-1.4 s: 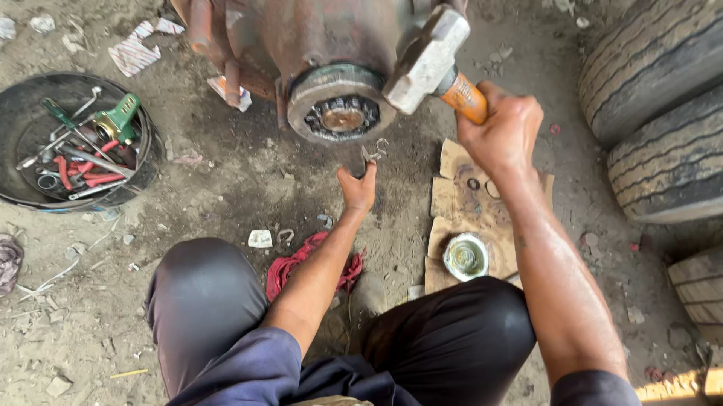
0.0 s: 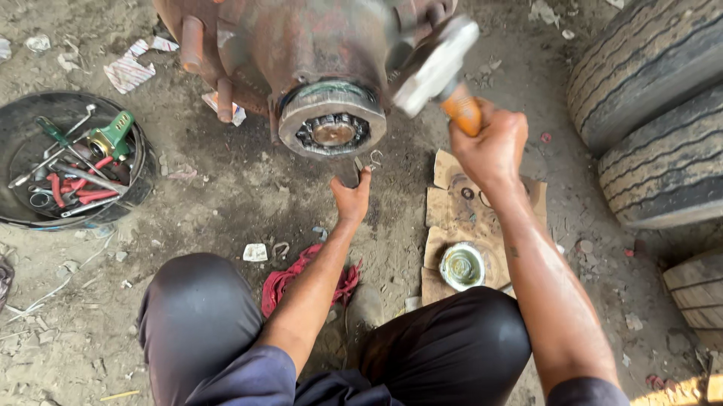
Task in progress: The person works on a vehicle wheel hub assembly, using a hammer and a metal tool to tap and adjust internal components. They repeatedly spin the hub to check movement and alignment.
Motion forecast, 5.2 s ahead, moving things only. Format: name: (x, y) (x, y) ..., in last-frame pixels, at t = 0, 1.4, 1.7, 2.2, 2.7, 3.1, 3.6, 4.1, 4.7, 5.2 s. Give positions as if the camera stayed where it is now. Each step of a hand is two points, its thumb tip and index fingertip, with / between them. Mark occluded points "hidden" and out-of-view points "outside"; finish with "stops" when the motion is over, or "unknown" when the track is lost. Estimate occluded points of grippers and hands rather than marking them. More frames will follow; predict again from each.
hammer with orange handle: (452, 95) (475, 90) (483, 114) (619, 239) (548, 310) (551, 299) (534, 300) (532, 307) (530, 315) (530, 315)
large metal ring wrench: (341, 152) (342, 157) (347, 201) (425, 189) (515, 260) (535, 270) (518, 275) (515, 281) (510, 288) (510, 288)
rusty wheel hub with studs: (316, 39) (316, 39) (316, 39) (316, 39) (316, 39) (316, 39) (316, 39) (316, 39) (315, 8) (317, 12)
left hand: (369, 163)/(365, 172) (368, 179)/(366, 191) (371, 197)/(362, 190) (398, 229)/(391, 235) (456, 294)/(449, 298) (515, 308)/(509, 313) (492, 318)/(488, 321) (316, 186)/(318, 188) (186, 11)/(180, 37) (189, 19)/(192, 47)
right hand: (459, 112)/(463, 109) (468, 123)/(475, 131) (475, 146)/(482, 154) (577, 248)/(578, 257) (524, 311)/(521, 318) (537, 311)/(530, 313) (519, 318)/(520, 318) (490, 184)/(481, 180) (427, 60)/(409, 74) (429, 65)/(411, 82)

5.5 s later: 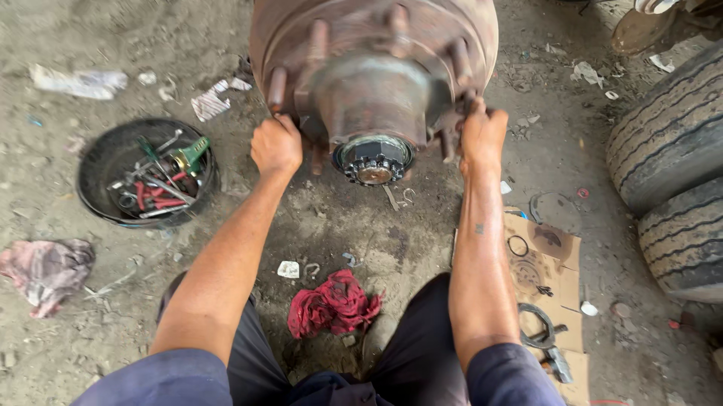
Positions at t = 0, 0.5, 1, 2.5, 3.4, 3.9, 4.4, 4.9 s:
left hand: (282, 111)/(281, 131) (346, 161)/(355, 166) (348, 158)/(356, 168) (260, 73)/(271, 84) (283, 136)/(301, 152) (305, 131)/(319, 151) (305, 133)/(309, 153) (278, 113)/(288, 129)
right hand: (478, 96)/(459, 111) (412, 20)/(430, 37) (413, 17)/(425, 40) (339, 165)/(332, 175) (292, 190)/(292, 210) (468, 72)/(475, 89) (470, 59)/(472, 77) (474, 108)/(462, 117)

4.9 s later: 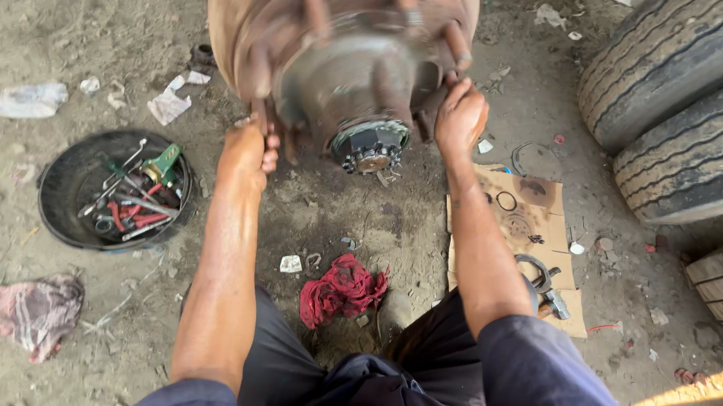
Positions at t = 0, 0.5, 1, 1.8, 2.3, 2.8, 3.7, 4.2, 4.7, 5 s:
left hand: (255, 112)/(269, 127) (395, 28)/(392, 38) (416, 131)/(418, 122) (289, 152)/(303, 155) (260, 127)/(277, 135) (252, 116)/(269, 132) (369, 6)/(356, 13) (449, 78)/(446, 70) (425, 188)/(424, 179) (372, 208)/(364, 214)
right hand: (463, 77)/(449, 88) (338, 144)/(335, 147) (234, 136)/(201, 187) (492, 74)/(479, 82) (461, 55)/(460, 72) (462, 71)/(454, 83) (356, 151)/(353, 150) (252, 119)/(244, 139) (245, 197)/(246, 214) (392, 169)/(380, 177)

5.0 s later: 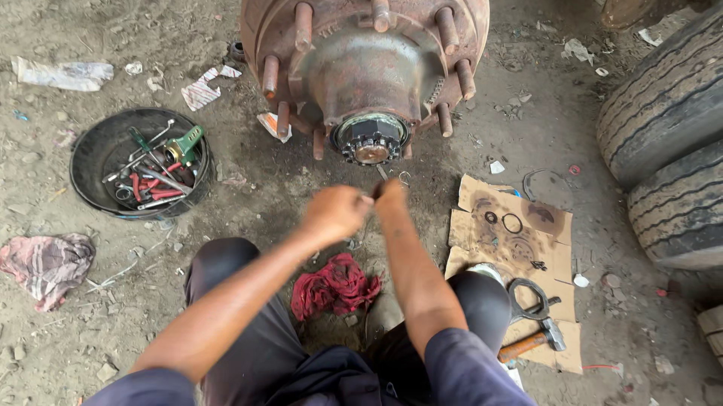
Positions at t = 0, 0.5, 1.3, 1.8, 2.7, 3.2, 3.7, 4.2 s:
rusty wheel hub with studs: (368, 65) (364, 60) (368, 87) (375, 91) (367, 67) (366, 70) stops
left hand: (368, 198)/(360, 204) (240, 69)/(276, 103) (263, 56)/(279, 76) (387, 78)/(380, 72) (353, 154)/(349, 155) (287, 134)/(291, 149) (291, 117)/(313, 140) (289, 123)/(301, 122)
right hand: (396, 170)/(383, 177) (500, 79)/(477, 88) (473, 80)/(472, 85) (424, 128)/(411, 133) (227, 153)/(196, 177) (447, 147)/(424, 153) (475, 82)/(472, 88) (471, 88)/(464, 98)

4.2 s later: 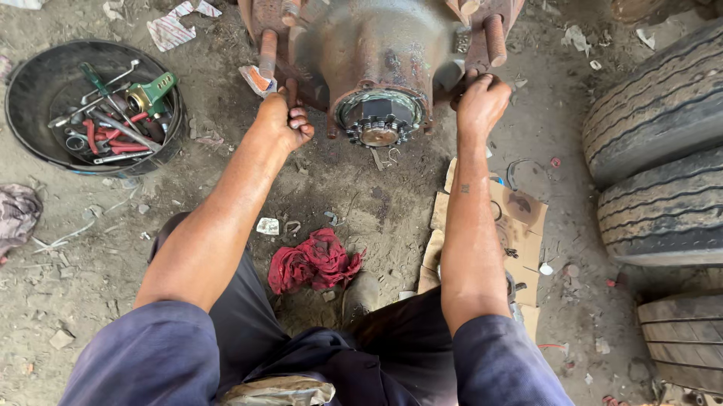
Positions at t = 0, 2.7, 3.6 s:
rusty wheel hub with studs: (377, 39) (376, 10) (370, 57)
left hand: (282, 85)/(297, 86) (518, 37)/(498, 49) (358, 228)/(339, 227)
right hand: (488, 72)/(478, 81) (306, 144)/(298, 155) (479, 58)/(495, 65)

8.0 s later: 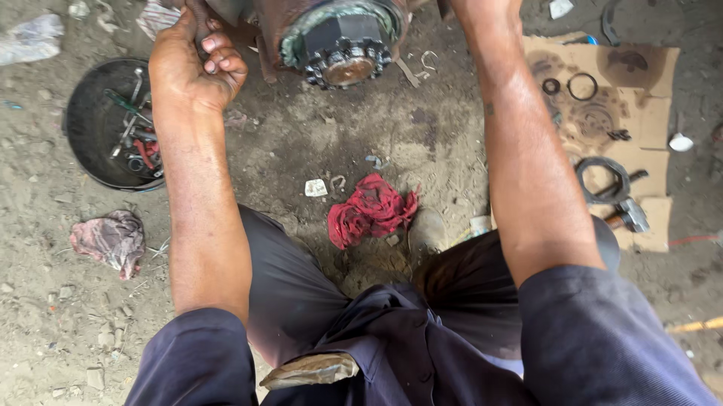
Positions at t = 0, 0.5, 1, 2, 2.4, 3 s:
rusty wheel hub with studs: (322, 9) outside outside outside outside outside

